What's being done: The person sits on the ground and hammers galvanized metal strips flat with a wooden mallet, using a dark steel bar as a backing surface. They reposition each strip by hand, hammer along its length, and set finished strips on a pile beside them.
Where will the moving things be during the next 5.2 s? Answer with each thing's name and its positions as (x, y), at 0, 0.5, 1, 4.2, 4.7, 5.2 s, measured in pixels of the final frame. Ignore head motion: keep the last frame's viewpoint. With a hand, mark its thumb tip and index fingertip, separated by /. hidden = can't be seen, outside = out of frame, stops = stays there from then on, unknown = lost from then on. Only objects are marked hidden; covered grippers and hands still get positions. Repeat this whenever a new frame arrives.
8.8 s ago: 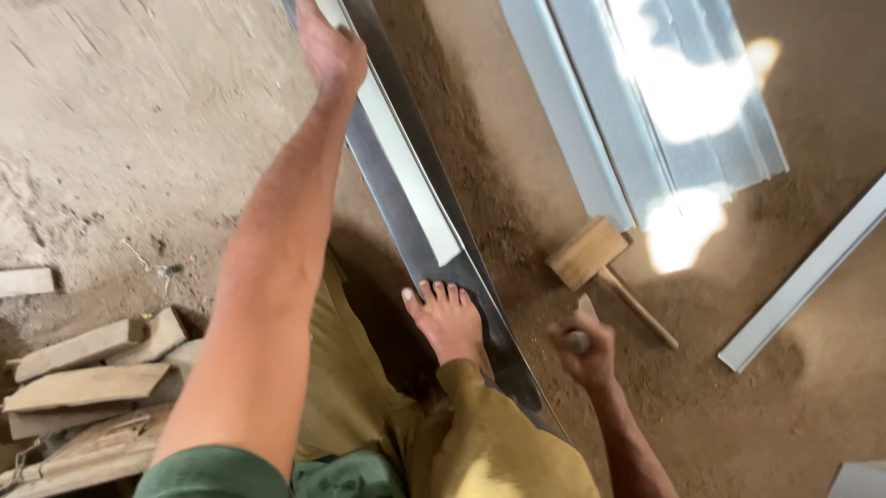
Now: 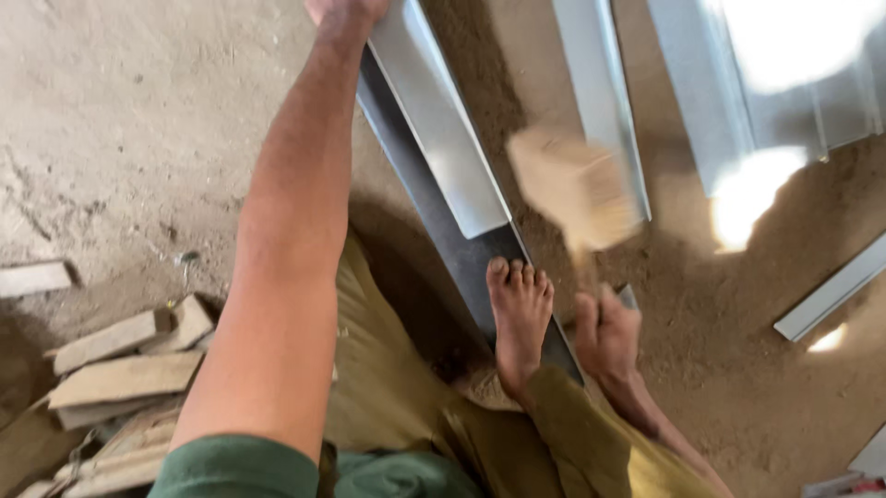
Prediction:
wooden mallet: (574, 201) (503, 68) (655, 204) (695, 317) stops
wide-blade steel chisel: (626, 297) (626, 297) (626, 297) (590, 332) (588, 305) (574, 311)
folded galvanized metal strip: hidden hidden (430, 91) hidden (456, 189) (454, 190)
long dark steel plate: (415, 173) (415, 173) (415, 173) hidden (473, 193) (467, 195)
right hand: (576, 298)/(577, 298) (540, 186)/(552, 204) (648, 283)/(654, 284) (608, 329)/(585, 335) (591, 296)/(600, 317) (583, 300)/(593, 308)

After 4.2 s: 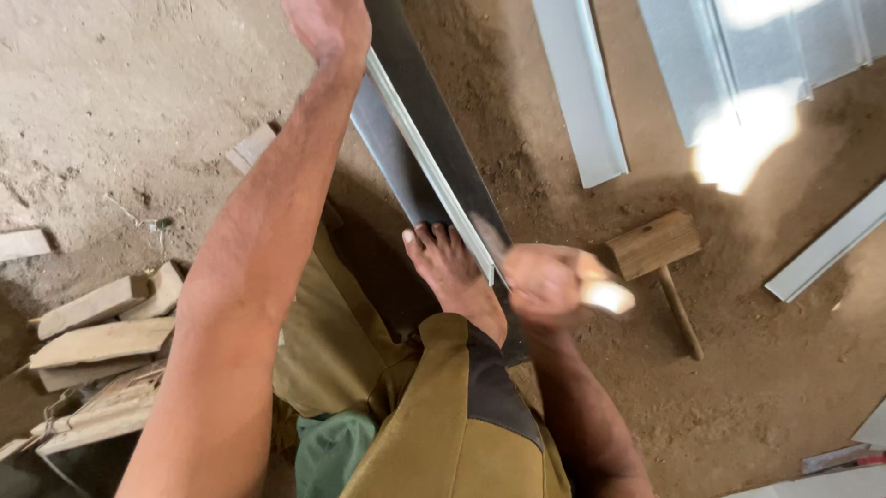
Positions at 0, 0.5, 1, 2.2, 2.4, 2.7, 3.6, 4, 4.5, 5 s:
wide-blade steel chisel: (547, 274) (550, 250) (527, 247) (526, 263) (544, 257) (543, 244) stops
folded galvanized metal strip: hidden (411, 134) (414, 138) (418, 145) (430, 164) (430, 167) (409, 127) (403, 106) (414, 110) (411, 117)
long dark steel plate: hidden (408, 119) (410, 131) (409, 131) (410, 132) (407, 123) (356, 33) (339, 8) outside outside
right hand: (555, 261)/(537, 273) (546, 235)/(557, 258) (526, 229)/(540, 241) (508, 234)/(516, 258) (532, 235)/(539, 260) (545, 224)/(552, 248) (532, 223)/(542, 251) (545, 227)/(554, 255) stops

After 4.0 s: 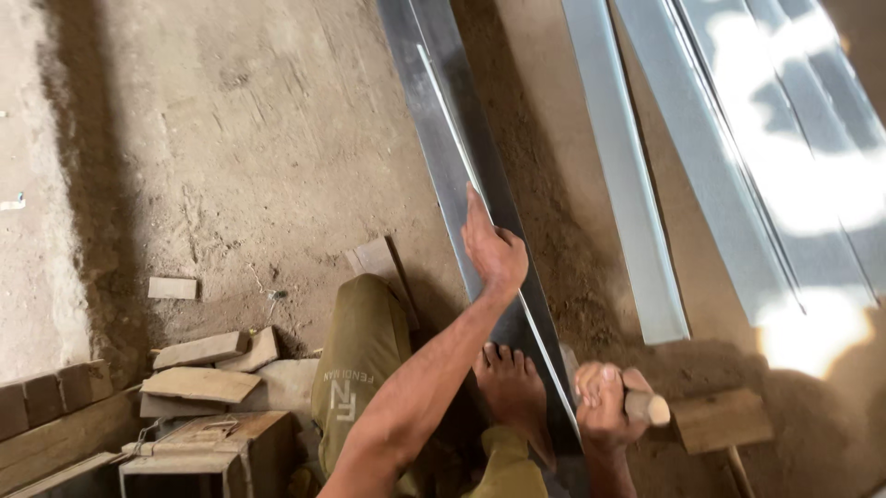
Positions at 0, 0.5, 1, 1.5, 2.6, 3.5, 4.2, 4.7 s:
wide-blade steel chisel: (609, 393) (606, 392) (606, 393) (610, 402) (620, 413) (601, 386) (560, 311) (572, 264)
folded galvanized metal strip: (498, 249) (506, 253) (502, 257) (502, 254) (509, 290) (513, 299) (502, 277) (507, 286)
long dark steel plate: (468, 180) (478, 171) (468, 173) (477, 189) (502, 267) (500, 265) (484, 225) (482, 220)
left hand: (494, 238)/(466, 186) (501, 235)/(469, 181) (492, 233)/(460, 180) (496, 222)/(458, 172) (483, 220)/(456, 173) (509, 281)/(484, 233) (500, 271)/(478, 228) (503, 271)/(482, 227)
right hand: (607, 372)/(614, 401) (605, 374)/(615, 403) (604, 373)/(616, 402) (608, 381)/(615, 406) (613, 394)/(607, 413) (595, 361)/(598, 385) (595, 310)/(589, 331) (571, 237)/(569, 253)

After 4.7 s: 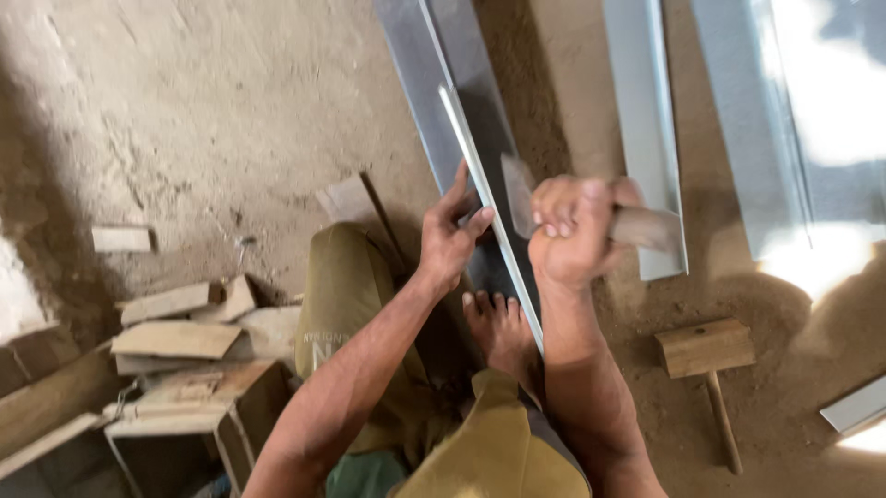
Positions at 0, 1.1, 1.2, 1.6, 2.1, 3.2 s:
wide-blade steel chisel: (574, 214) (486, 80) (536, 77) (578, 106) stops
folded galvanized metal strip: (496, 228) (485, 214) (488, 220) (542, 279) (551, 260) (521, 143)
flanged galvanized metal strip: (644, 131) (644, 131) (644, 131) (644, 131) outside hidden
long dark steel plate: (468, 152) (430, 117) (423, 120) (441, 133) (435, 107) (460, 100)
left hand: (491, 212)/(468, 160) (478, 208)/(448, 160) (478, 202)/(442, 155) (507, 186)/(444, 144) (508, 171)/(429, 122) (516, 145)/(514, 112)
right hand: (576, 182)/(571, 200) (492, 33)/(507, 48) (560, 0)/(559, 38) (603, 188)/(624, 165) (778, 141)/(819, 132) (542, 270)/(560, 234)

